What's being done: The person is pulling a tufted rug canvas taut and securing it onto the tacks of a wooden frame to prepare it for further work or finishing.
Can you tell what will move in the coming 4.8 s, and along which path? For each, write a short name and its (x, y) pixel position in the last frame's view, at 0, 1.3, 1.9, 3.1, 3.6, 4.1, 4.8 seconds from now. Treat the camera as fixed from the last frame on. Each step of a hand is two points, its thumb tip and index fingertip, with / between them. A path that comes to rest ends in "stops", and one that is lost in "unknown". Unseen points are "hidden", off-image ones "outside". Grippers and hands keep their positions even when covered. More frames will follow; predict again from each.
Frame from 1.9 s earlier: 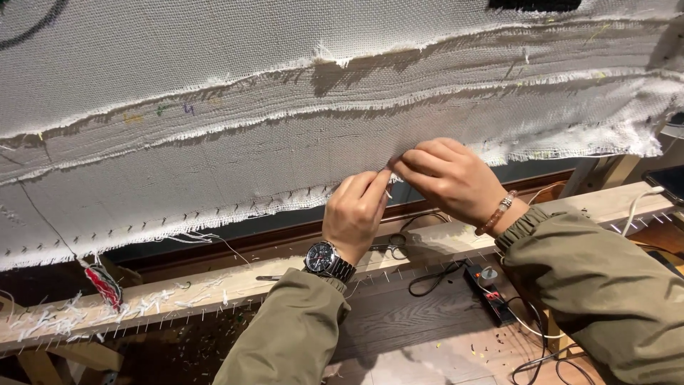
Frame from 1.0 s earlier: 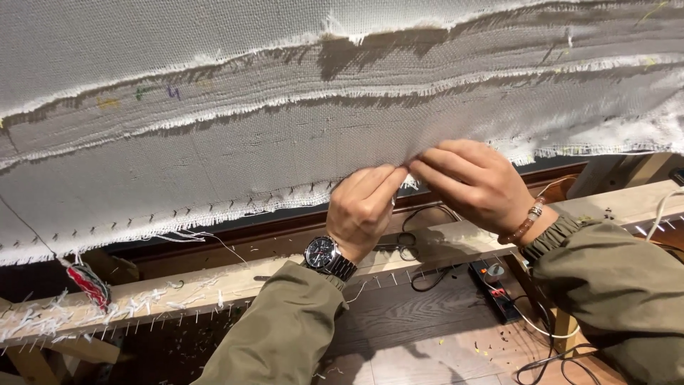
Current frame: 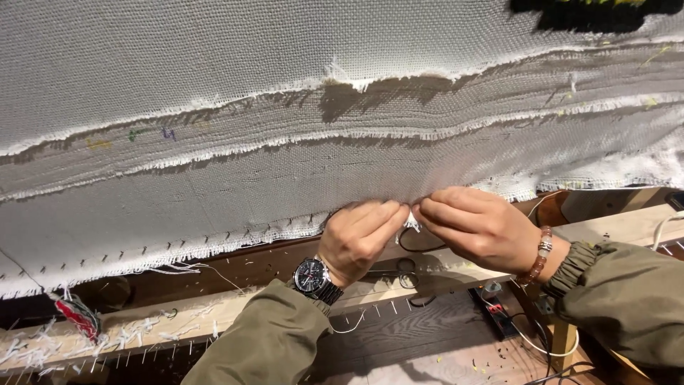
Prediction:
left hand: (405, 219)/(408, 214) (417, 203)/(426, 190) (417, 202)/(421, 185) (423, 208)/(429, 204) (424, 213)/(428, 210) (429, 213)/(430, 210) (434, 201)/(442, 186)
right hand: (434, 228)/(426, 223) (449, 192)/(441, 189) (448, 200)/(440, 193) (451, 217)/(445, 212) (452, 218)/(443, 215) (454, 219)/(444, 213) (469, 187)/(462, 179)

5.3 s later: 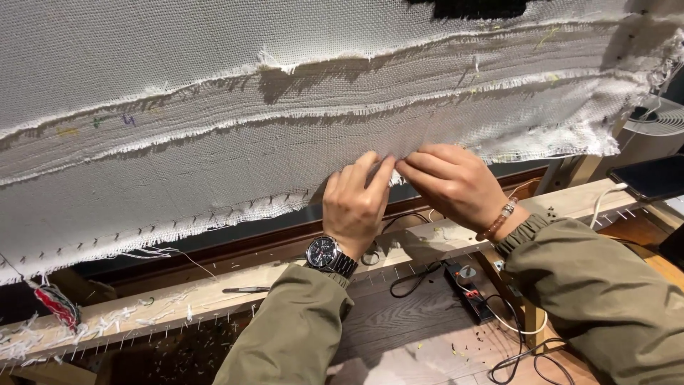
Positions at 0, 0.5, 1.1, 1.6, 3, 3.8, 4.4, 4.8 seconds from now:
left hand: (384, 176)/(389, 159) (393, 185)/(398, 179) (393, 185)/(396, 180) (405, 179)/(403, 164) (408, 181)/(411, 179) (414, 171)/(422, 160) (421, 170)/(425, 164) (442, 229)/(427, 170)
right hand: (411, 173)/(405, 171) (416, 187)/(408, 183) (415, 190)/(408, 186) (423, 176)/(415, 161) (432, 193)/(422, 187) (438, 168)/(432, 149) (447, 174)/(441, 166) (449, 185)/(439, 180)

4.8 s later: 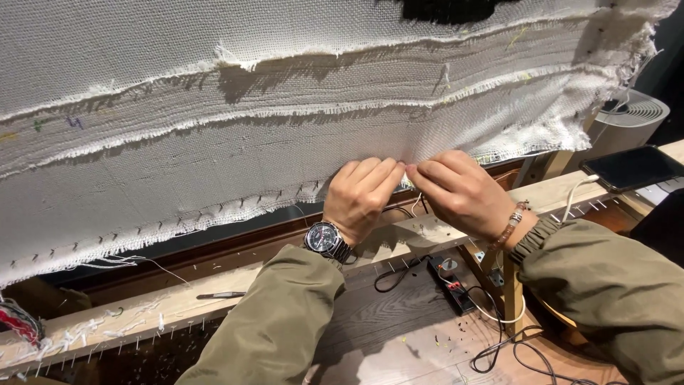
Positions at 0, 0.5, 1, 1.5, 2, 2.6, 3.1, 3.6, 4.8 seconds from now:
white tufted rug canvas: (273, 104) (275, 104) (276, 101) (311, 71) (313, 70) (308, 65) (317, 63) (312, 71) (317, 65)
left hand: (416, 228)/(401, 168) (409, 181)/(403, 171) (411, 176)/(404, 171) (411, 173)/(409, 158) (406, 174)/(405, 166) (413, 170)/(410, 167) (422, 156)/(416, 157) (423, 157)/(415, 157) (426, 163)/(425, 159)
right hand: (423, 183)/(414, 178) (425, 183)/(415, 178) (425, 179)/(416, 171) (425, 169)/(418, 179) (418, 169)/(432, 198) (416, 168)/(431, 208) (427, 172)/(444, 207) (423, 170)/(429, 201) (441, 167)/(440, 199)

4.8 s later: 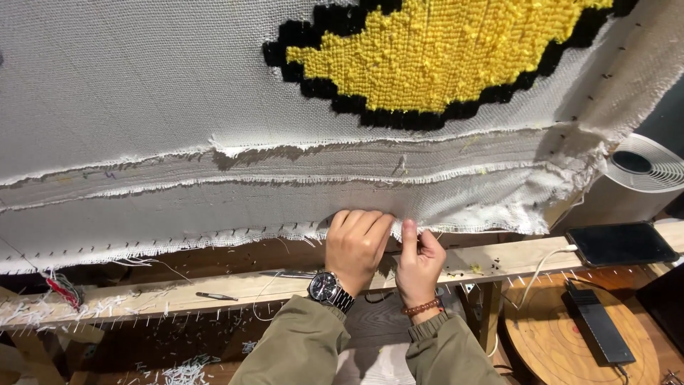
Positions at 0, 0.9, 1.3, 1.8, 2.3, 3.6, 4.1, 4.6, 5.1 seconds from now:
left hand: (390, 223)/(391, 218) (390, 221)/(392, 213) (406, 219)/(411, 199) (407, 220)/(407, 201) (404, 221)/(402, 210) (415, 225)/(417, 218) (414, 222)/(413, 217) stops
right hand: (408, 225)/(402, 252) (411, 219)/(405, 239) (412, 210)/(412, 218) (414, 206)/(421, 223) (416, 215)/(417, 231) (421, 219)/(428, 225) (426, 215)/(432, 223) (433, 228)/(434, 230) (434, 226)/(432, 233)

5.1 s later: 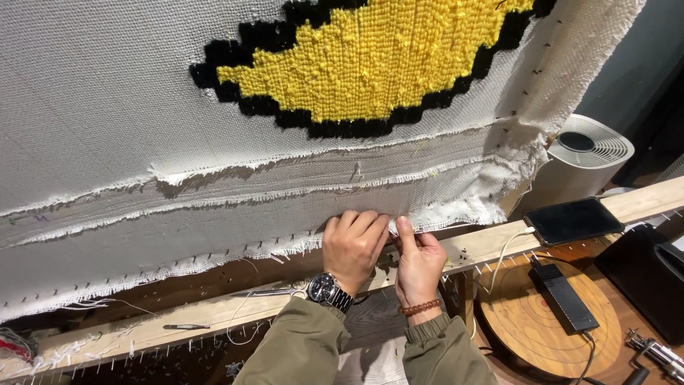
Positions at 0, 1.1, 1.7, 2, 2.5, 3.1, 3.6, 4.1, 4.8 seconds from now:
left hand: (387, 223)/(386, 221) (397, 219)/(397, 214) (401, 218)/(396, 216) (400, 217)/(396, 214) (408, 217)/(407, 209) (412, 213)/(412, 210) (411, 213)/(411, 209) (412, 209)/(409, 205) (417, 209)/(416, 206)
right hand: (404, 225)/(402, 232) (409, 209)/(412, 220) (415, 216)/(409, 241) (413, 215)/(411, 241) (409, 209)/(401, 218) (425, 214)/(419, 238) (425, 220)/(419, 252) (424, 213)/(416, 243) (434, 212)/(431, 217)

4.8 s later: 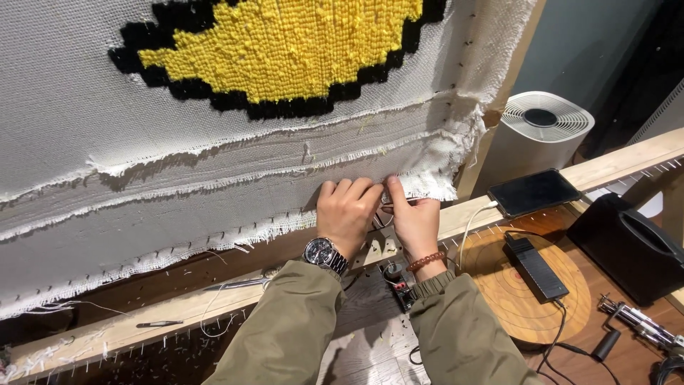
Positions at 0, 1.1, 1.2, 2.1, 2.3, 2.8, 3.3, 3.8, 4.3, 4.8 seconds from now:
left hand: (378, 191)/(378, 188) (381, 192)/(379, 189) (384, 191)/(379, 187) (395, 186)/(394, 185) (396, 186)/(393, 186) (402, 183)/(396, 185) (407, 183)/(409, 179) (407, 183)/(409, 179) (403, 183)/(407, 178) (416, 179)/(411, 178)
right hand: (397, 194)/(396, 199) (395, 187)/(388, 212) (395, 191)/(391, 213) (413, 183)/(411, 202) (415, 181)/(412, 204) (412, 178)/(409, 198) (414, 180)/(409, 199) (421, 179)/(421, 200) (426, 175)/(419, 193) (421, 174)/(417, 188)

